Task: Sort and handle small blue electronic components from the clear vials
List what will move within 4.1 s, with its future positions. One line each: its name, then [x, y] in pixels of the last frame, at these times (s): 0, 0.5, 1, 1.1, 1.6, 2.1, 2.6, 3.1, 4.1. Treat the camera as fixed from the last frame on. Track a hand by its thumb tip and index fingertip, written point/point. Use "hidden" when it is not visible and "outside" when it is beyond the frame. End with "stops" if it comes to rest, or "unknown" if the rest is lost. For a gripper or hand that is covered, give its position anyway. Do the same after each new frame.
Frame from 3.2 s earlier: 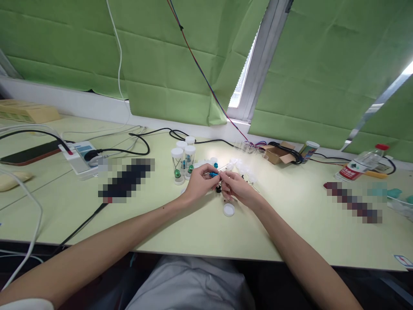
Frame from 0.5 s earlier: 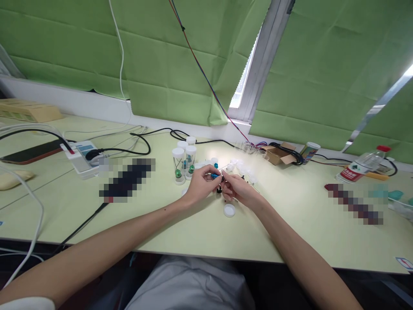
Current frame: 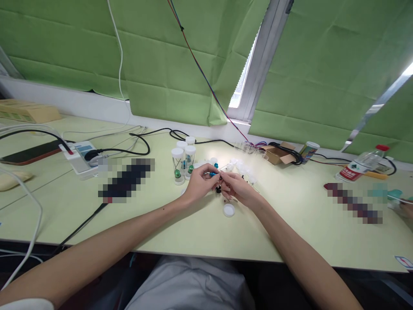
left hand: [222, 175]/[219, 176] [222, 175]/[221, 176] [218, 168]/[217, 176] stops

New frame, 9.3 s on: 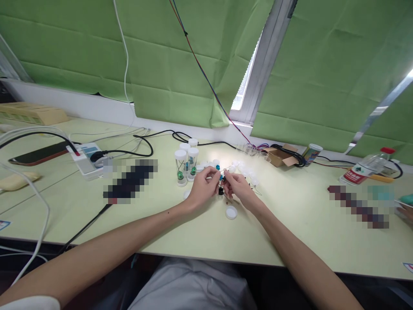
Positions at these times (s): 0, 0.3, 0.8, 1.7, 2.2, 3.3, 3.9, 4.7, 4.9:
right hand: [223, 169]/[224, 186] [220, 174]/[224, 182] [219, 174]/[221, 179] [219, 176]/[222, 178] [222, 170]/[224, 187] [218, 178]/[221, 179] [221, 172]/[222, 182] [219, 175]/[222, 180] [219, 176]/[222, 181]

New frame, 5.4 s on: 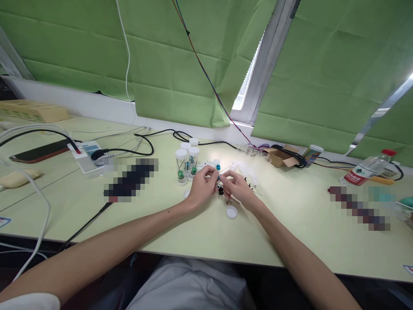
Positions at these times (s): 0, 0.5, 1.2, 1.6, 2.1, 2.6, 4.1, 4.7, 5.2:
right hand: [220, 175]/[223, 181] [222, 170]/[224, 184] [221, 172]/[223, 183] [220, 175]/[223, 181] [219, 175]/[223, 181] [221, 172]/[225, 187] [219, 175]/[223, 188] stops

